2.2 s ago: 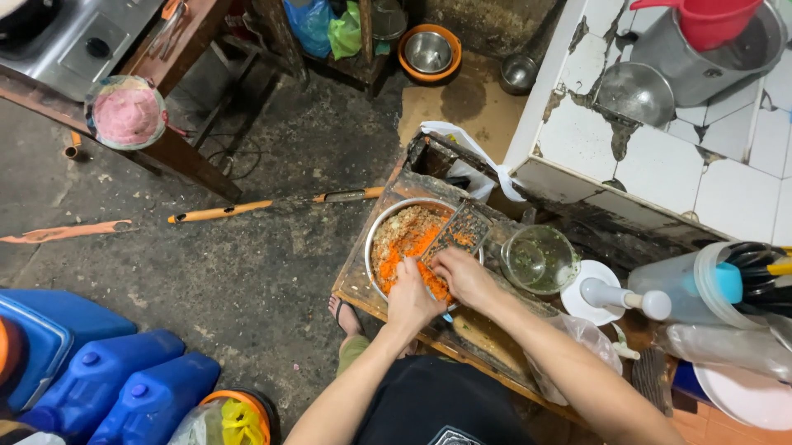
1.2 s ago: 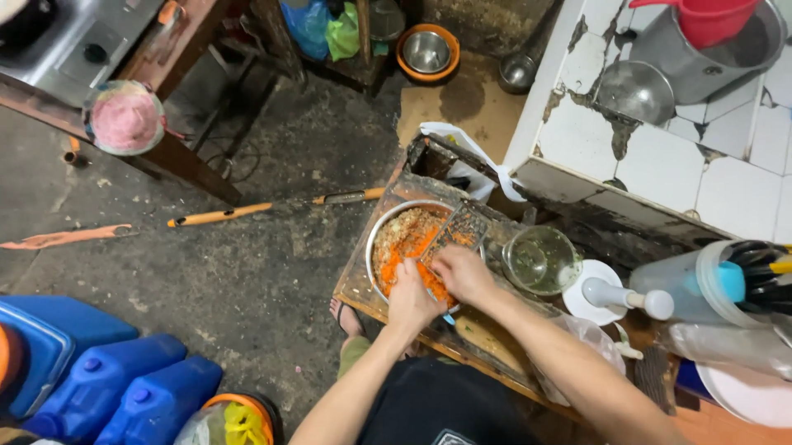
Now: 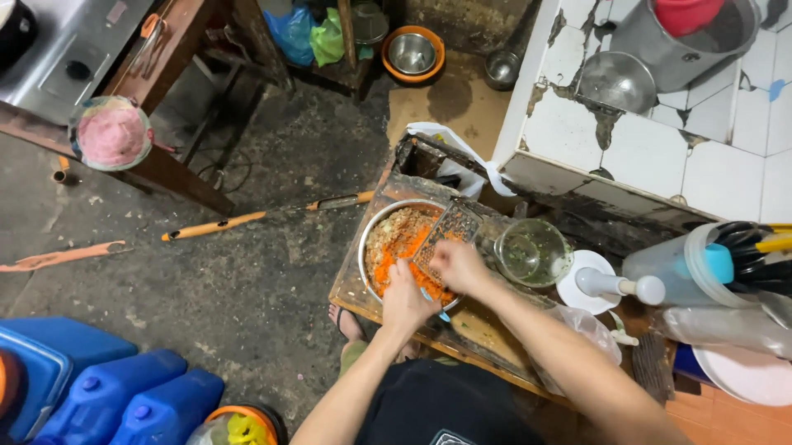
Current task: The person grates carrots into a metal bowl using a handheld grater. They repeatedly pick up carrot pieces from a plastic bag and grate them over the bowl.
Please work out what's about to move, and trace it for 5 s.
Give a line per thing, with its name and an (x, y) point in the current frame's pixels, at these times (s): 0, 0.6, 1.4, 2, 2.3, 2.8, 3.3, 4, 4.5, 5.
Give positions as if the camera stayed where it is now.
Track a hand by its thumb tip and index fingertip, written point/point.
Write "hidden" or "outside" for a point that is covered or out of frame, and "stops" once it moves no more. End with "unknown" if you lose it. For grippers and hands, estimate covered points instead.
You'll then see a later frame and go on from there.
large carrot piece: hidden hidden hidden (557, 338) (547, 334) (542, 342) (583, 328) (427, 266) (431, 273) (429, 265)
left hand: (438, 303)/(410, 265) (440, 303)/(412, 262) (430, 294)/(400, 259) (429, 304)/(397, 257) (430, 303)/(396, 256) (431, 304)/(399, 258) (432, 304)/(399, 260) (434, 302)/(403, 269) stops
right hand: (433, 258)/(440, 261) (430, 258)/(439, 259) (517, 195)/(520, 189) (529, 365)/(535, 346) (530, 348)/(537, 333) (528, 346)/(538, 340) (582, 326)/(587, 323) (425, 261)/(434, 260) (430, 268)/(437, 264) (422, 264)/(430, 259)

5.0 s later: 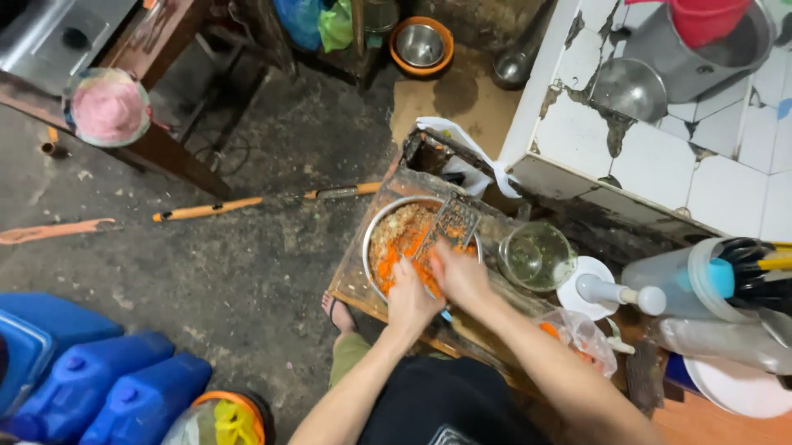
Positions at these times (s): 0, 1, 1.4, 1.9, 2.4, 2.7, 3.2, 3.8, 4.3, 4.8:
flat metal grater: (447, 235) (446, 237) (448, 238) (450, 238) (451, 240) (451, 232) (449, 232) (435, 223) (432, 215) (429, 216)
large carrot piece: (436, 262) (434, 267) (438, 272) (460, 247) (446, 260) (446, 251) (439, 250) (435, 232) (420, 244) (424, 226)
left hand: (441, 286)/(414, 261) (443, 295)/(416, 263) (449, 297)/(417, 264) (447, 302)/(417, 264) (448, 300)/(417, 264) (446, 297)/(416, 266) (437, 291)/(413, 260) (434, 286)/(405, 252) (429, 280)/(398, 249) (428, 279)/(395, 247)
right hand: (429, 260)/(437, 256) (433, 259)/(442, 256) (439, 262)/(446, 259) (443, 262)/(449, 261) (439, 253)/(445, 253) (431, 257)/(437, 256) (429, 246)/(435, 246) (424, 233)/(429, 232) (411, 240)/(419, 237) (411, 229)/(420, 227)

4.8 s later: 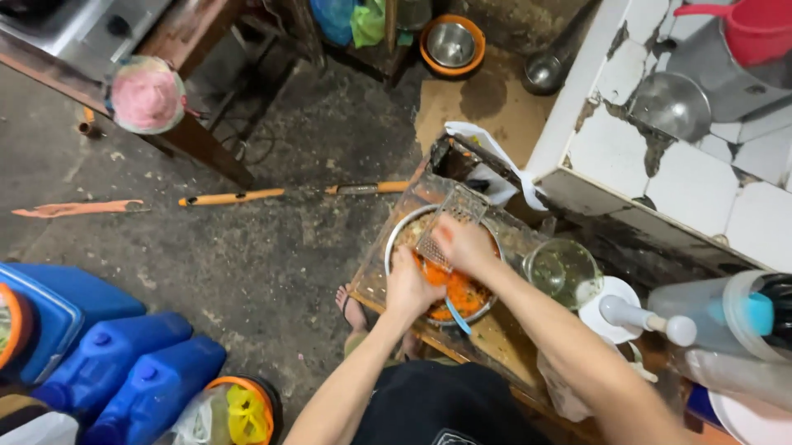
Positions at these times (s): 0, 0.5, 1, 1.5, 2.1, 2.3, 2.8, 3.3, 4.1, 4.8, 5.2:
flat metal grater: (450, 226) (451, 224) (454, 228) (455, 227) (456, 231) (455, 229) (457, 227) (456, 231) (450, 224) (462, 244) (462, 245)
large carrot piece: (444, 235) (436, 253) (446, 242) (452, 246) (459, 243) (460, 239) (439, 249) (449, 237) (485, 213) (464, 256) (457, 253)
left hand: (446, 290)/(414, 255) (453, 291)/(418, 256) (448, 289)/(418, 256) (452, 295)/(422, 259) (450, 296)/(420, 258) (451, 296)/(421, 257) (452, 297)/(421, 259) (452, 297)/(422, 261) (452, 284)/(416, 250) (457, 306)/(424, 263) (448, 305)/(425, 267)
right hand: (431, 237)/(439, 236) (430, 249)/(439, 250) (437, 247)/(447, 249) (441, 256)/(450, 254) (441, 251)/(452, 254) (444, 250)/(456, 253) (438, 244)/(451, 249) (437, 247)/(450, 252) (476, 213)/(484, 218) (459, 265)/(461, 258) (443, 262)/(449, 265)

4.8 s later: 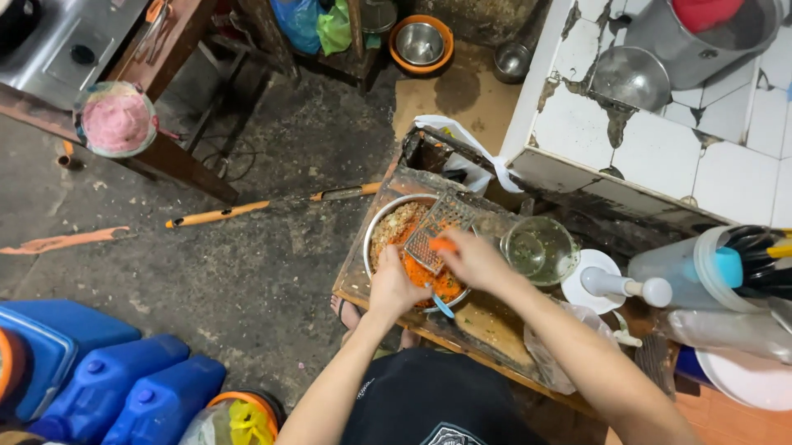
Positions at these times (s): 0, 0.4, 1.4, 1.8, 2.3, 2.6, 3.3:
right hand: (438, 254)/(439, 247) (423, 254)/(429, 256) (420, 253)/(428, 253) (423, 254)/(434, 256) (433, 250)/(444, 248) (422, 259)/(433, 259) (417, 248)/(429, 247)

